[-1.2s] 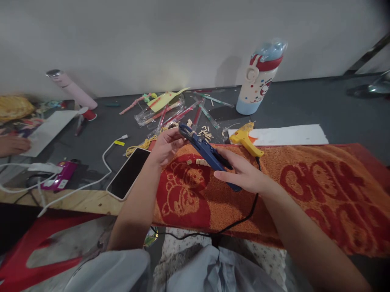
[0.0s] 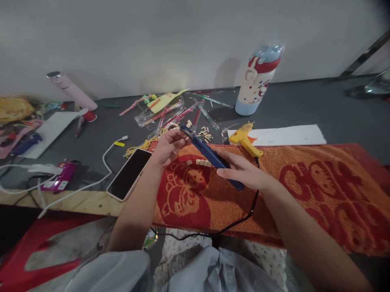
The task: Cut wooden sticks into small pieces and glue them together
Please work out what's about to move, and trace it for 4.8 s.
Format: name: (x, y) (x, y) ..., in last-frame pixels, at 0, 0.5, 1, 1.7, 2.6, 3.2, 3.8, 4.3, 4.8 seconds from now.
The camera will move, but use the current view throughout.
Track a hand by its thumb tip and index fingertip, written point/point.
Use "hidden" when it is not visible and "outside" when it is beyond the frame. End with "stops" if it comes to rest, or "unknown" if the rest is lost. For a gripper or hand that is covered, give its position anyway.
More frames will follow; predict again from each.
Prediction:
dark blue hair straightener: (211, 156) (211, 153) (214, 153) (217, 152) (214, 149) (213, 150) (212, 151) (213, 149) (211, 142)
thin wooden stick: hidden (184, 136) (185, 139) (186, 139) (187, 139) (187, 139) (187, 144) (189, 140) (197, 120)
left hand: (187, 142)/(188, 134) (190, 137)/(190, 136) (190, 142)/(192, 146) (194, 140)/(194, 142) (189, 139)/(188, 149) (189, 139)/(187, 148) (191, 141)/(190, 147) (191, 133)/(188, 143) (208, 148)/(211, 142)
right hand: (214, 171)/(205, 158) (213, 167)/(207, 150) (214, 167)/(213, 152) (217, 166)/(214, 145) (217, 161)/(211, 149) (216, 162)/(209, 147) (216, 163)/(208, 147) (216, 158)/(210, 148) (214, 160)/(206, 145)

